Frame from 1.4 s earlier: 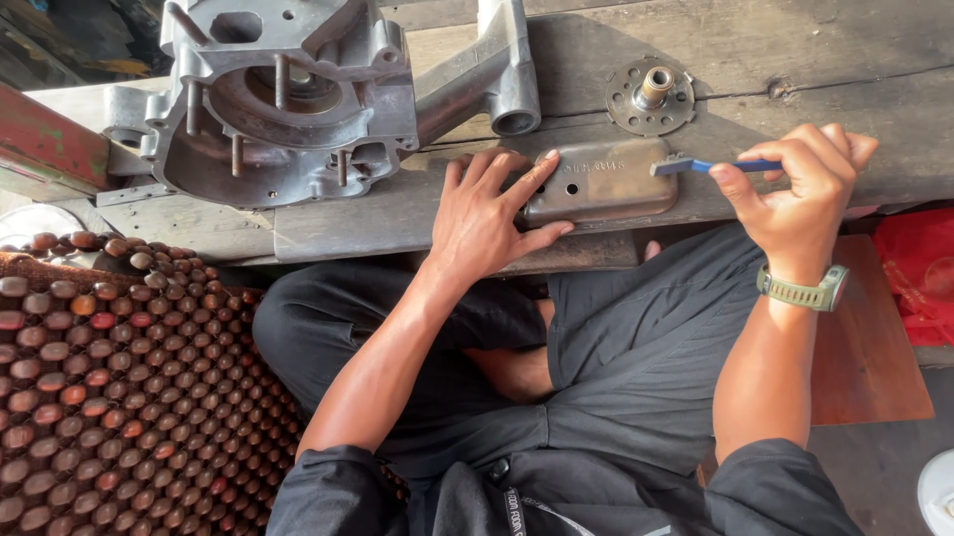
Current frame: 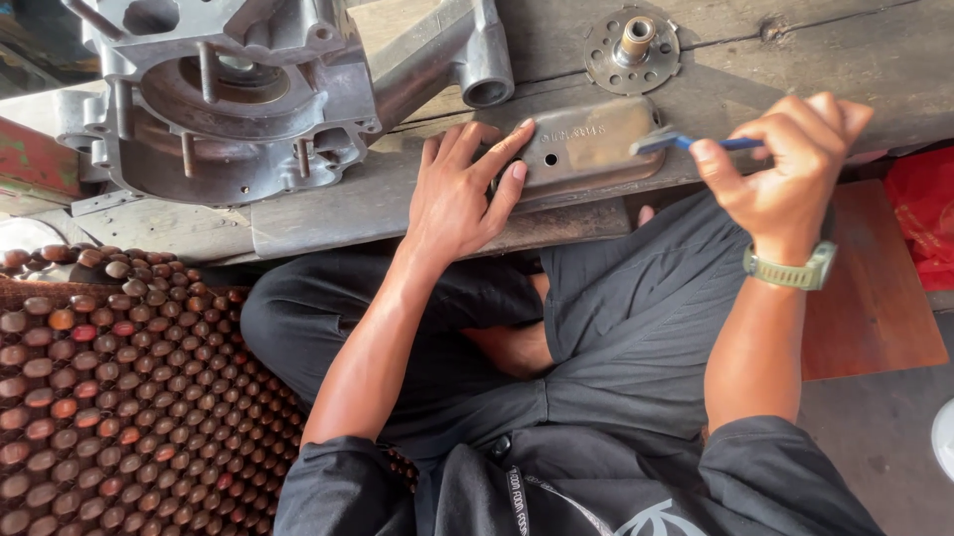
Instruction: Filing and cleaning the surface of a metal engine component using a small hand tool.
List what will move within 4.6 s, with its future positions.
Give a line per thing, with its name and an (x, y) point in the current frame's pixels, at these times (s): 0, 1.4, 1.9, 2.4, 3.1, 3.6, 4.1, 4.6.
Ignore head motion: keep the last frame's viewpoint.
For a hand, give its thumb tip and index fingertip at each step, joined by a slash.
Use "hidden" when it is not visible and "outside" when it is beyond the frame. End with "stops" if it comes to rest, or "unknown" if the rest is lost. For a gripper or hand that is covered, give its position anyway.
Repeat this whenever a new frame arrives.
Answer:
small blue-handled wire brush: (718, 144) (694, 160) (676, 183) (673, 183) (675, 184) (658, 190) (685, 174) (684, 120)
right hand: (689, 141)/(730, 157) (666, 156)/(716, 171) (647, 175)/(700, 191) (641, 177)/(696, 191) (635, 178)/(695, 190) (618, 185)/(669, 181) (653, 163)/(703, 173) (659, 114)/(710, 120)

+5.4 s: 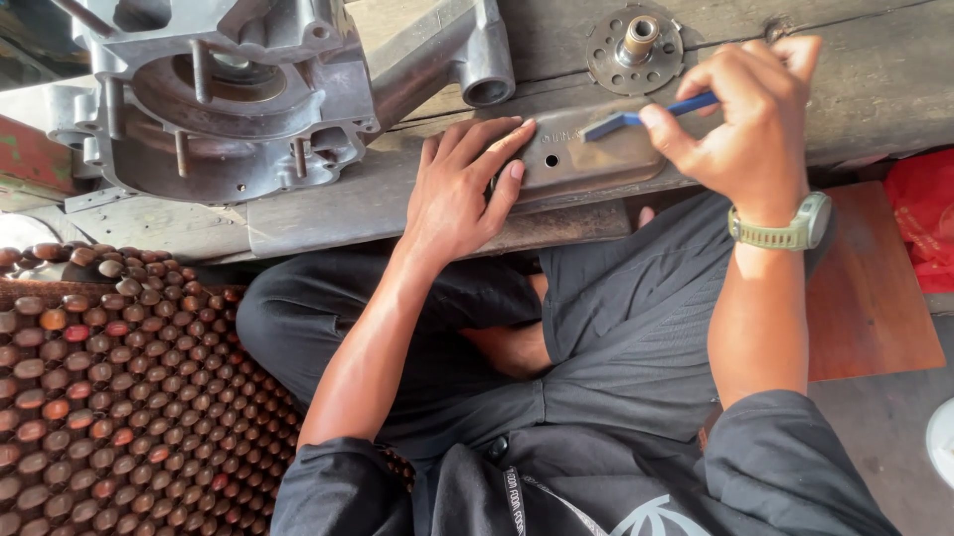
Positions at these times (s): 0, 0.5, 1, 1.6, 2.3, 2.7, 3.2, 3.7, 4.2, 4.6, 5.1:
small blue-handled wire brush: (677, 109) (701, 105) (697, 108) (656, 132) (685, 122) (699, 110) (721, 78) (724, 68) (686, 83) (691, 82) (659, 112)
right hand: (649, 106)/(692, 109) (656, 102)/(716, 106) (652, 103)/(714, 115) (614, 125)/(681, 134) (637, 115)/(700, 129) (662, 100)/(715, 114) (692, 64)/(730, 82) (708, 72)/(720, 57) (678, 90)/(681, 77) (680, 88)/(686, 78) (647, 107)/(657, 106)

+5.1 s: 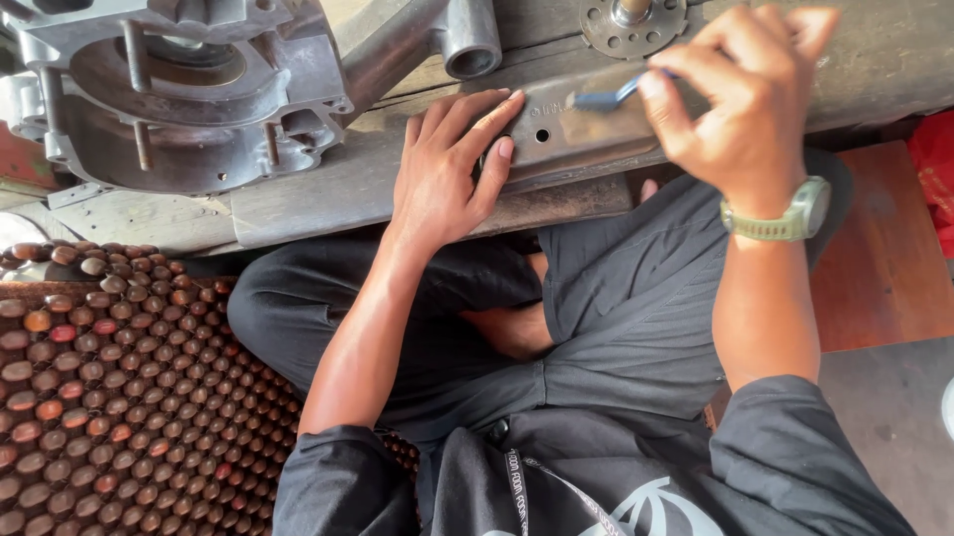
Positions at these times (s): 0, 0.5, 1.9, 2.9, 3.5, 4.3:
small blue-handled wire brush: (653, 77) (632, 96) (658, 83) (677, 70) (620, 110) (640, 102)
right hand: (640, 73)/(651, 71) (616, 93)/(630, 86) (634, 87)/(649, 78) (652, 77)/(666, 68) (602, 109)/(617, 96) (618, 104)/(632, 93)

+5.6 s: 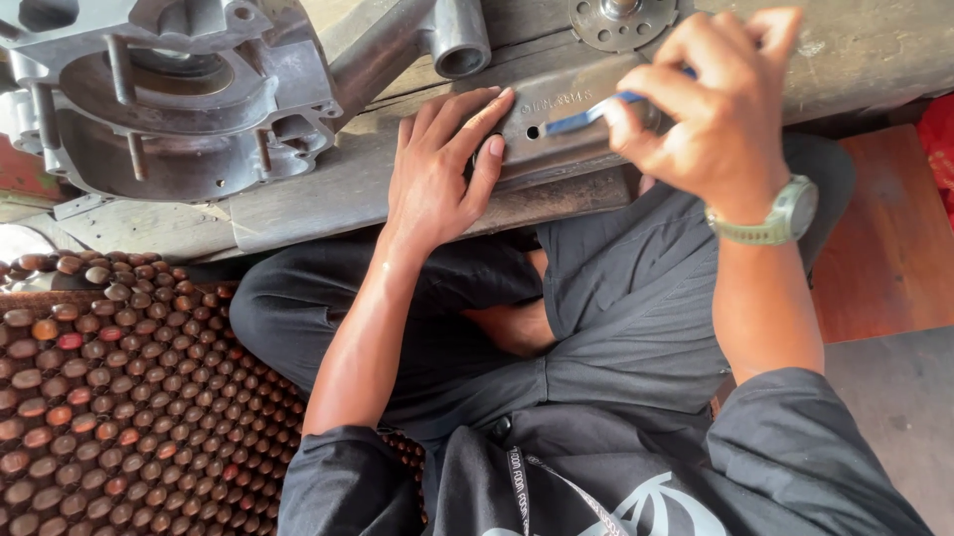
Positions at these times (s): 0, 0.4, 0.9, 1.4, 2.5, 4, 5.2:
small blue-handled wire brush: (632, 97) (648, 85) (620, 94) (635, 70) (675, 49) (635, 91) (621, 104)
right hand: (607, 99)/(628, 89) (619, 88)/(638, 83) (606, 91)/(625, 86) (621, 67)/(641, 62) (651, 52)/(666, 50) (620, 89)/(636, 83) (609, 103)/(623, 84)

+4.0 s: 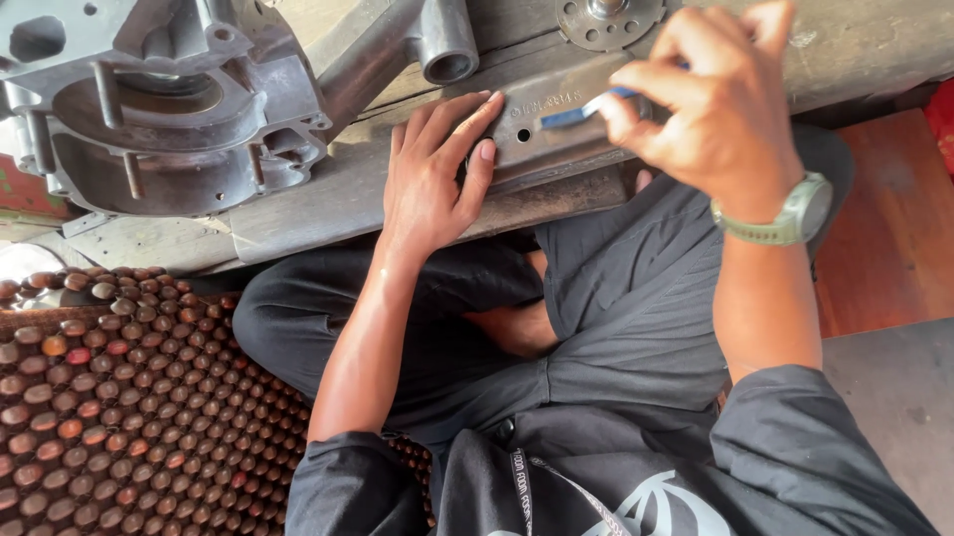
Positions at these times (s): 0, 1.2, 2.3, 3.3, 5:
small blue-handled wire brush: (625, 92) (611, 105) (667, 69) (707, 108) hidden
stamped metal cover with holes: (550, 125) (551, 128) (553, 124) (552, 116) (517, 158)
left hand: (493, 144)/(500, 96) (493, 145)/(499, 97) (495, 145)/(503, 99) (543, 174)/(527, 59) (482, 215)/(492, 115)
right hand: (610, 90)/(625, 84) (599, 104)/(612, 86) (641, 80)/(651, 65) (711, 107)/(699, 89) unknown

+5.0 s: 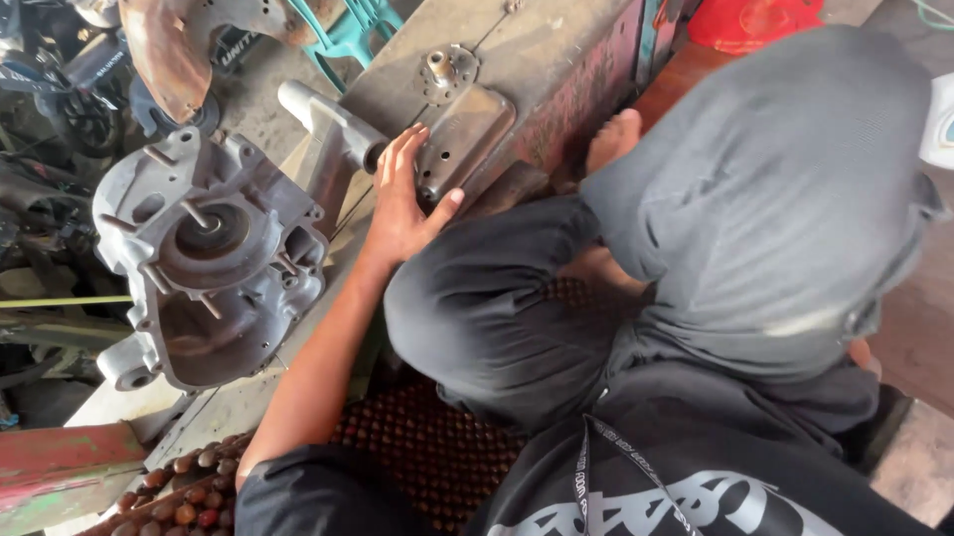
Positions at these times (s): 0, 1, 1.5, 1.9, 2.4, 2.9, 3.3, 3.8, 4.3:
stamped metal cover with holes: (461, 144) (486, 113) (616, 55) (634, 10) outside outside outside outside outside
left hand: (463, 197)/(428, 131) (486, 159)/(445, 98) (599, 112)/(576, 32) (623, 47)/outside outside outside outside outside outside

